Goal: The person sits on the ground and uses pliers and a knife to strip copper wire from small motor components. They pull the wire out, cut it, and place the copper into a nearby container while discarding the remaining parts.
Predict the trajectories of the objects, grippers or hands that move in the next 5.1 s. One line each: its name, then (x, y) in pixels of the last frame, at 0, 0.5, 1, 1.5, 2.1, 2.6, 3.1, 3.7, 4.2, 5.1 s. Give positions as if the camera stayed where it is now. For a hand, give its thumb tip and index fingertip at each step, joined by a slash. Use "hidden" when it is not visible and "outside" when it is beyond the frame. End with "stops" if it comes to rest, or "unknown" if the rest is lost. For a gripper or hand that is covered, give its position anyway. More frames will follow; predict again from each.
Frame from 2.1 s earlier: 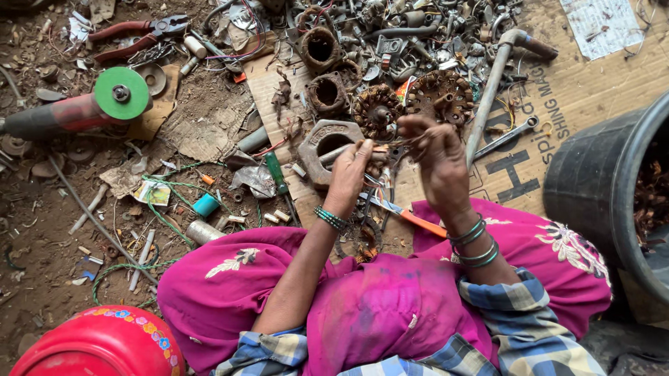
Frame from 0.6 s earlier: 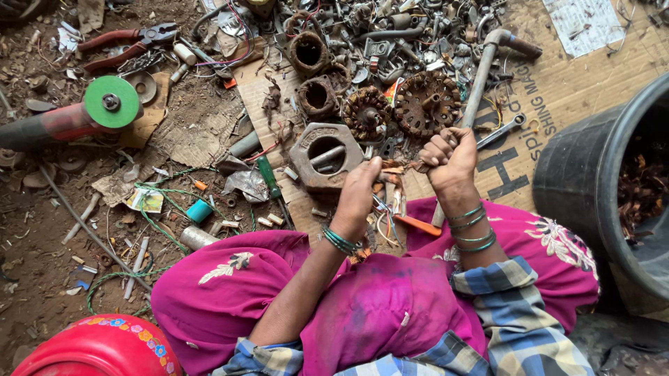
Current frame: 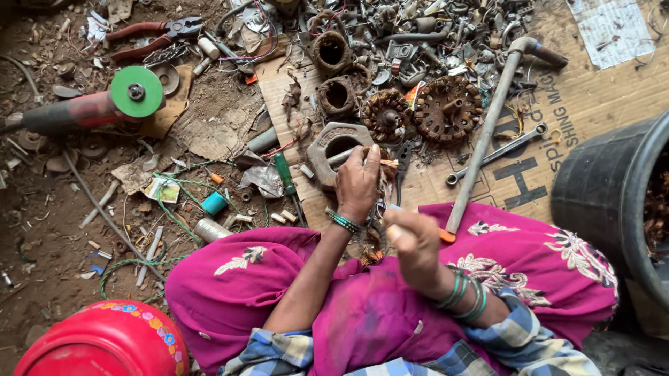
tangled copper wire bundle with white sleeves: (385, 167) (366, 157) (388, 155) (396, 158) (388, 167) (378, 167) (393, 178) (385, 182) (372, 160) (389, 174)
left hand: (372, 147)/(371, 154) (344, 133)/(358, 137) (394, 172)/(390, 149) (381, 177)/(383, 170) (374, 155)/(390, 153) (375, 156)/(369, 159) (386, 158)/(379, 169) (371, 148)/(372, 168) (352, 136)/(366, 140) (381, 157)/(380, 151)
right hand: (402, 227)/(390, 222) (444, 172)/(429, 188) (387, 178)/(391, 160) (414, 161)/(404, 165) (409, 163)/(389, 170) (408, 163)/(412, 170) (447, 137)/(431, 157) (382, 209)/(378, 225) (373, 212)/(374, 214) (399, 170)/(396, 164)

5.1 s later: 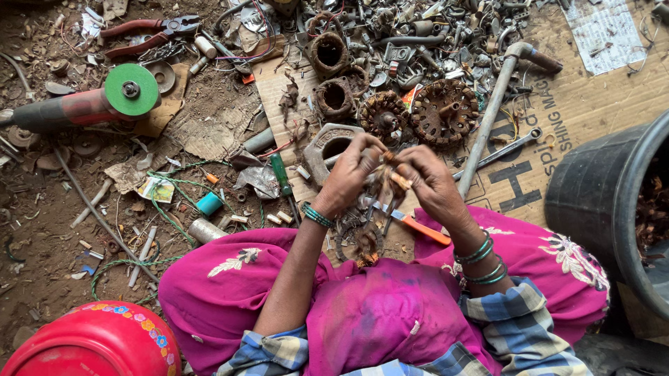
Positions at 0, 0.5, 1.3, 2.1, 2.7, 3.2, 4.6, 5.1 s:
tangled copper wire bundle with white sleeves: (390, 170) (394, 157) (395, 153) (386, 160) (380, 168) (380, 166) (380, 152) (370, 164)
left hand: (383, 154)/(381, 148) (399, 180)/(392, 144) (394, 176)/(382, 141) (374, 143)/(369, 156) (379, 158)/(373, 160) (375, 183)/(382, 132) (375, 145)/(371, 146) (371, 151)/(367, 143)
right hand: (401, 167)/(397, 161) (413, 155)/(416, 157) (435, 144)/(427, 161) (413, 154)/(416, 179) (391, 177)/(389, 185) (398, 164)/(399, 175) (398, 162)/(391, 170) (384, 174)/(384, 171)

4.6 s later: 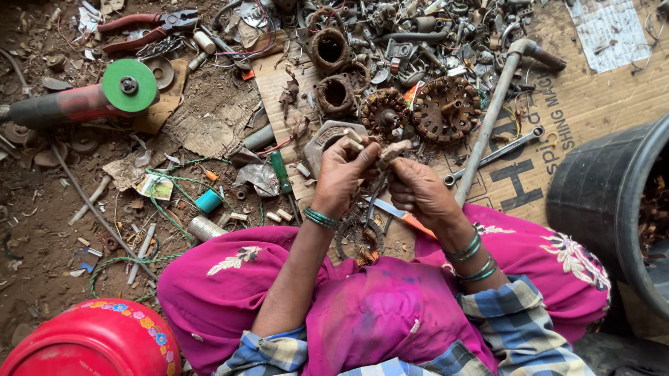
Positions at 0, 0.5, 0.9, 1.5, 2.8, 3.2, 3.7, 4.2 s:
tangled copper wire bundle with white sleeves: (380, 154) (371, 166) (399, 141) (375, 147) (398, 150) (402, 157) (399, 157) (396, 156)
left hand: (376, 147)/(372, 147) (372, 152)/(367, 144) (413, 180)/(380, 123) (365, 147)/(369, 149) (389, 169)/(392, 152) (394, 171)/(393, 155) (407, 172)/(397, 157) (395, 160)/(394, 146)
right hand: (398, 163)/(391, 171) (384, 175)/(384, 172) (403, 166)/(416, 157) (383, 171)/(380, 171) (399, 165)/(399, 153) (410, 161)/(406, 156) (412, 156)/(416, 142) (410, 158)/(404, 152)

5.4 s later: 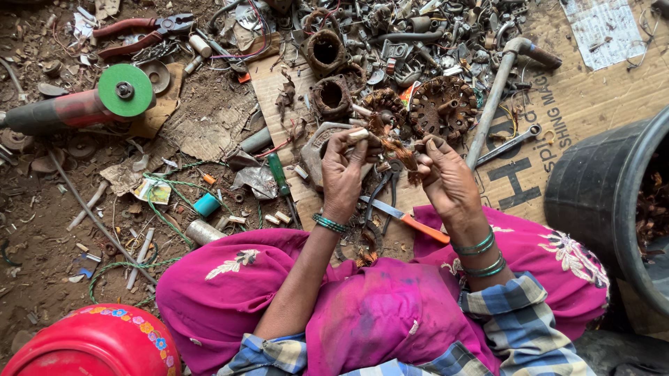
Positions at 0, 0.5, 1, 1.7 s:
tangled copper wire bundle with white sleeves: (391, 146) (404, 156) (372, 136) (381, 145)
left hand: (363, 140)/(363, 133) (374, 146)/(381, 140) (352, 134)/(343, 134) (375, 143)/(374, 128)
right hand: (434, 142)/(429, 139) (439, 141)/(437, 135) (396, 167)/(393, 166) (391, 164)/(401, 138)

